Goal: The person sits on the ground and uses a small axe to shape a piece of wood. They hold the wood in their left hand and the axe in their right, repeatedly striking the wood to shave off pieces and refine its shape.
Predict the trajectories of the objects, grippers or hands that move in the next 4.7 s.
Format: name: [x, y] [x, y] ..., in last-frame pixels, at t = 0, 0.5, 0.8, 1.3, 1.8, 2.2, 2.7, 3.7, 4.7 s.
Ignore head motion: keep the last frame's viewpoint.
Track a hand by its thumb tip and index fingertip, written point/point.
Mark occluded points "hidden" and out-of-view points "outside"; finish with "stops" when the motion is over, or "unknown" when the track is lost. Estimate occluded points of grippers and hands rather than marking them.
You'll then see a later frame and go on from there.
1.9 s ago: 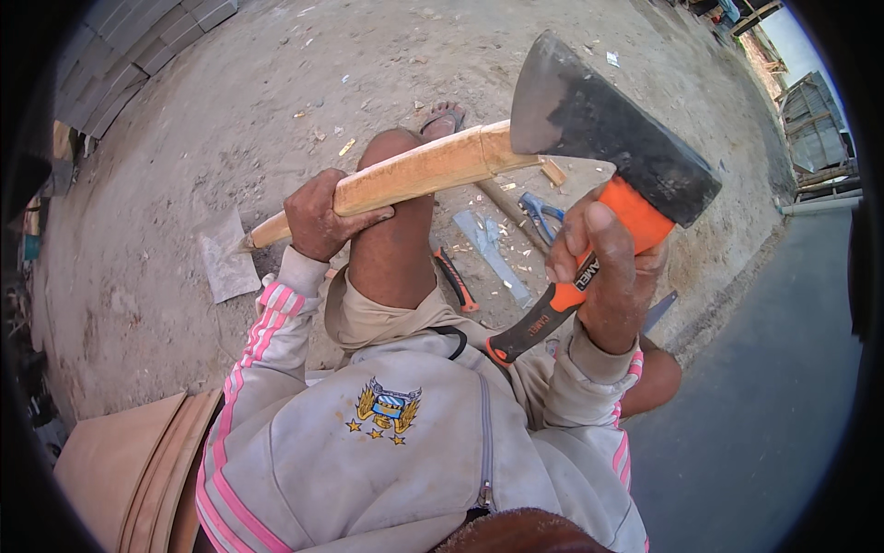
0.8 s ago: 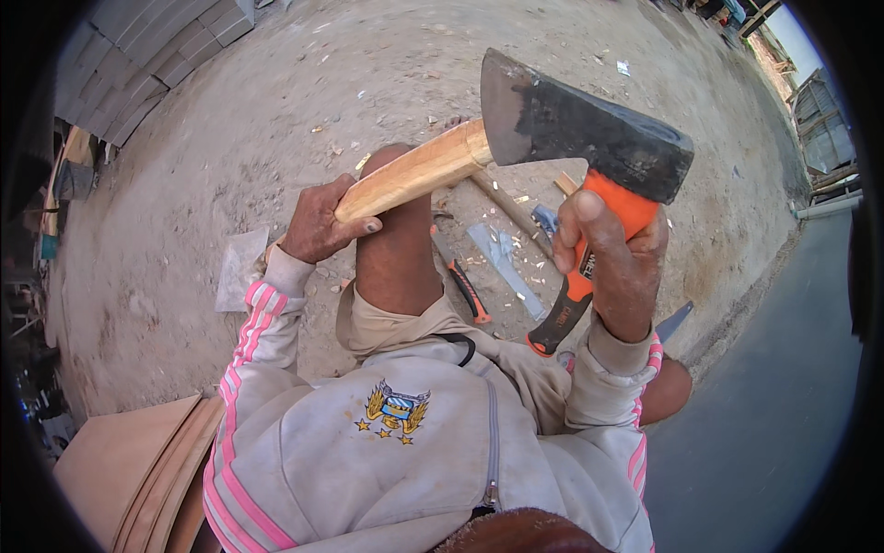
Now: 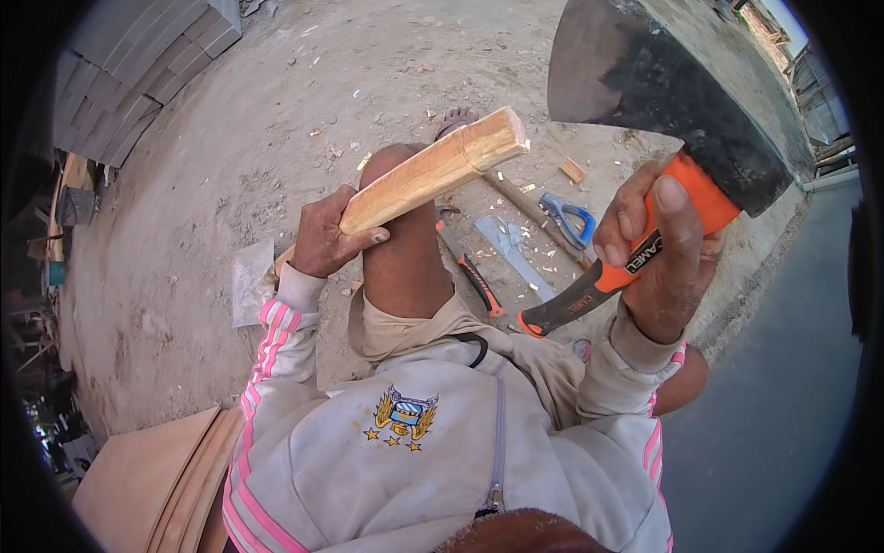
small axe with orange and black handle: [684, 207] [735, 250] [762, 316] [747, 279] [646, 175] [574, 189] [554, 202] [538, 203] [541, 204]
shovel with pale wooden shaft: [362, 212] [335, 178] [281, 147] [348, 149] [384, 164] [401, 170] [409, 188] stops
left hand: [390, 237]/[360, 210] [365, 205]/[326, 174] [309, 153]/[275, 142] [360, 165]/[349, 150] [384, 182]/[384, 174] [399, 180]/[397, 171] [411, 199]/[409, 187] stops
right hand: [666, 185]/[644, 197] [762, 230]/[739, 202] [812, 326]/[807, 288] [782, 251]/[775, 238] [662, 145]/[645, 140] [579, 172]/[570, 178] [552, 189]/[549, 196] [533, 192]/[534, 197] [535, 195]/[536, 200]

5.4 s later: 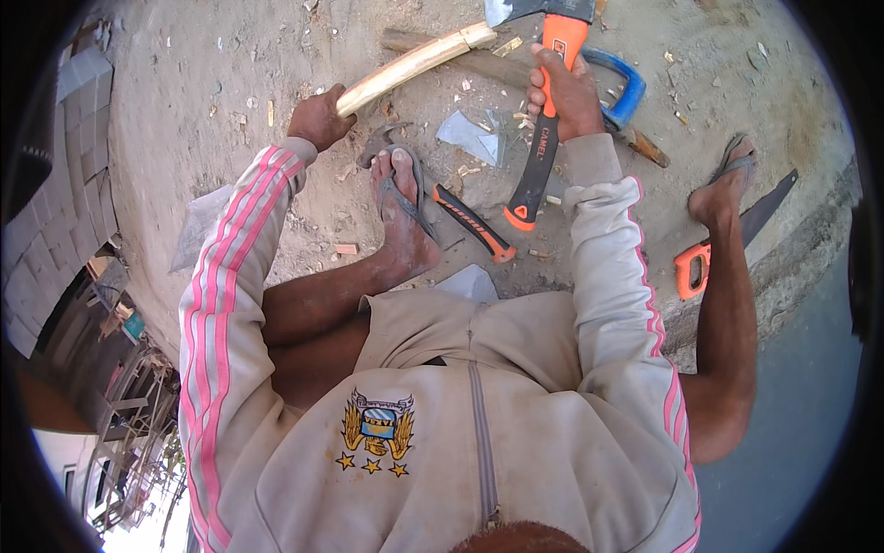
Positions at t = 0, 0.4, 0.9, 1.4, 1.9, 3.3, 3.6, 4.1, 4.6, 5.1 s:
small axe with orange and black handle: [557, 69] [552, 64] [541, 59] [543, 60] [545, 60] [572, 59] [572, 59] [541, 73] [579, 58] [540, 76]
shovel with pale wooden shaft: [345, 105] [347, 102] [349, 102] [351, 106] [351, 105] [341, 85] [340, 89] [340, 96] [342, 89] [341, 98]
right hand: [533, 49]/[540, 53] [532, 46]/[536, 52] [515, 50]/[523, 52] [520, 50]/[530, 54] [527, 47]/[530, 50] [548, 36]/[557, 45] [546, 42]/[553, 44] [511, 69]/[523, 68] [546, 46]/[552, 49] [514, 65]/[528, 67]

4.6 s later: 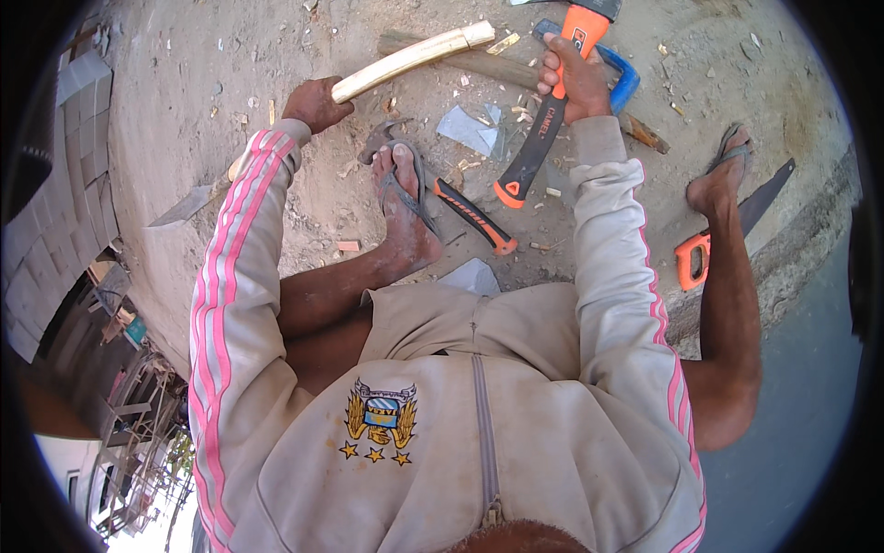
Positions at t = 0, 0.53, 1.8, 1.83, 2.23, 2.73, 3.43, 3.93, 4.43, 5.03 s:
small axe with orange and black handle: [572, 53] [534, 71] [553, 56] [554, 58] [519, 61] [557, 71] [561, 65] [530, 77] [550, 61] [560, 60]
right hand: [539, 42]/[545, 45] [509, 62]/[522, 63] [524, 48]/[536, 54] [520, 55]/[532, 59] [494, 63]/[505, 60] [535, 58]/[544, 66] [531, 58]/[541, 63] [503, 74]/[516, 75] [520, 51]/[530, 56] [525, 55]/[535, 58]

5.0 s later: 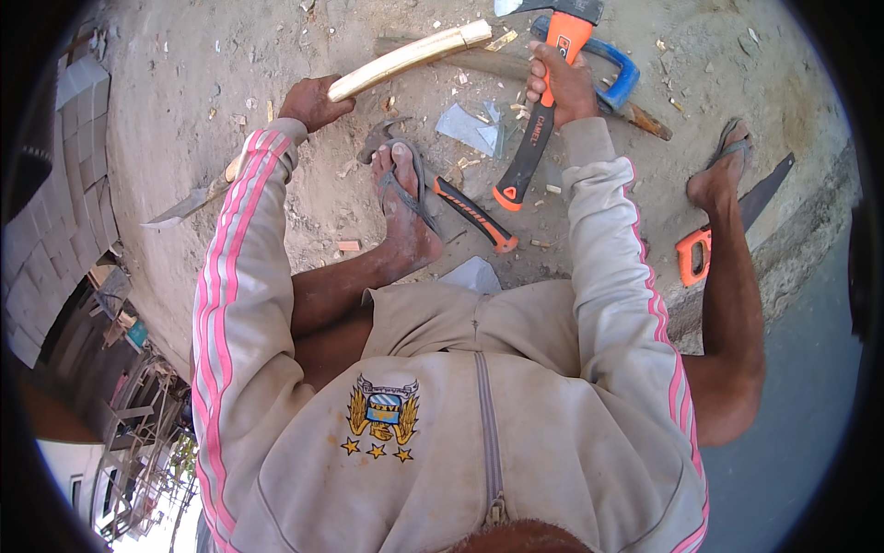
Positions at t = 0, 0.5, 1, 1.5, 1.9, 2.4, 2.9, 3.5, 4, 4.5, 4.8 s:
small axe with orange and black handle: [559, 58] [564, 59] [531, 72] [561, 57] [528, 67] [528, 69] [553, 62] [542, 66] [564, 53] [530, 66] [567, 52]
right hand: [524, 53]/[534, 56] [528, 54]/[537, 57] [508, 67]/[517, 67] [525, 53]/[533, 57] [506, 64]/[516, 66] [507, 64]/[517, 66] [524, 54]/[534, 57] [522, 59]/[532, 61] [527, 49]/[538, 53] [503, 66]/[515, 64] [541, 46]/[552, 48]

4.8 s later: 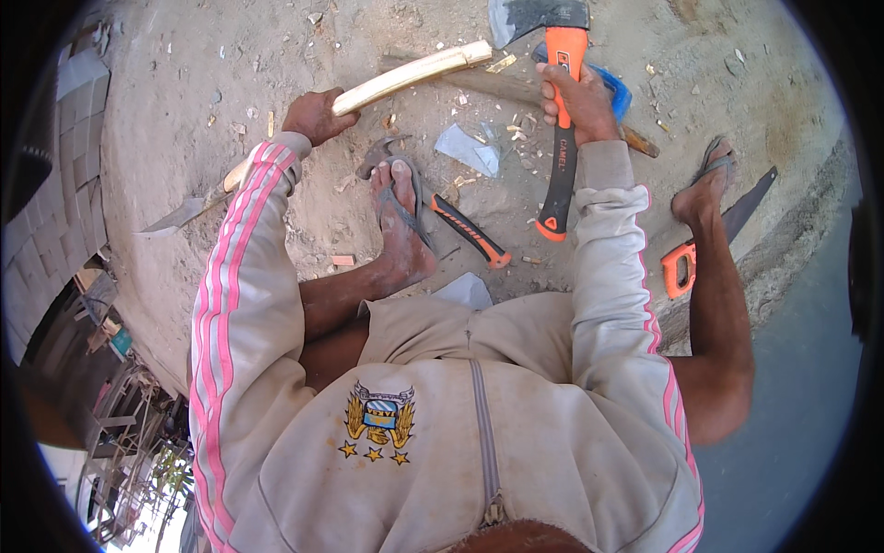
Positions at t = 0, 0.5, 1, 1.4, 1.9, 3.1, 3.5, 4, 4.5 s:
small axe with orange and black handle: [565, 75] [851, 241] [800, 373] [797, 407] [812, 391] outside outside hidden hidden
shovel with pale wooden shaft: [340, 105] [303, 123] [306, 124] [293, 137] [199, 172] outside [203, 547] [238, 511] [337, 449]
left hand: [356, 116]/[341, 101] [472, 63]/[464, 39] [454, 36]/[448, 41] [454, 65]/[443, 42] [254, 76]/[241, 19] unknown

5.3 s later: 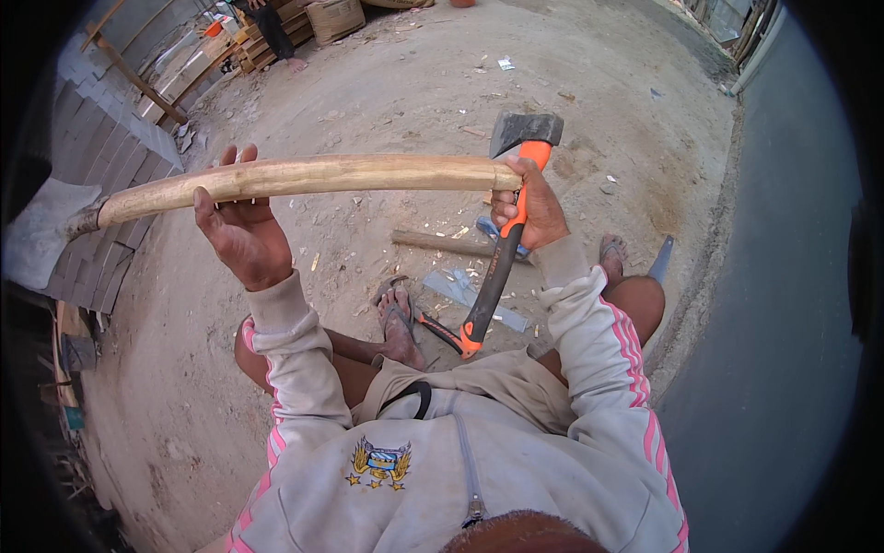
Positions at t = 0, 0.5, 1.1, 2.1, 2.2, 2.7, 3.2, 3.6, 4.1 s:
small axe with orange and black handle: [522, 187] [468, 195] [444, 220] [435, 235] [440, 231] [450, 233] [456, 249] [459, 248] [443, 242]
shovel with pale wooden shaft: [262, 178] [189, 188] [221, 228] [226, 225] [232, 228] [231, 245] [238, 238] [240, 219] [252, 199]
left hand: [203, 194]/[219, 167] [176, 245]/[244, 162] [200, 296]/[257, 196] [211, 293]/[277, 204] [213, 296]/[279, 207] [213, 322]/[270, 229] [210, 308]/[271, 226] [217, 280]/[286, 211] [215, 252]/[289, 185]
right hand: [511, 157]/[503, 173] [440, 202]/[453, 194] [411, 221]/[428, 183] [422, 241]/[433, 218] [426, 239]/[437, 216] [416, 239]/[430, 216] [415, 253]/[430, 223] [423, 251]/[437, 222] [425, 247]/[441, 224]

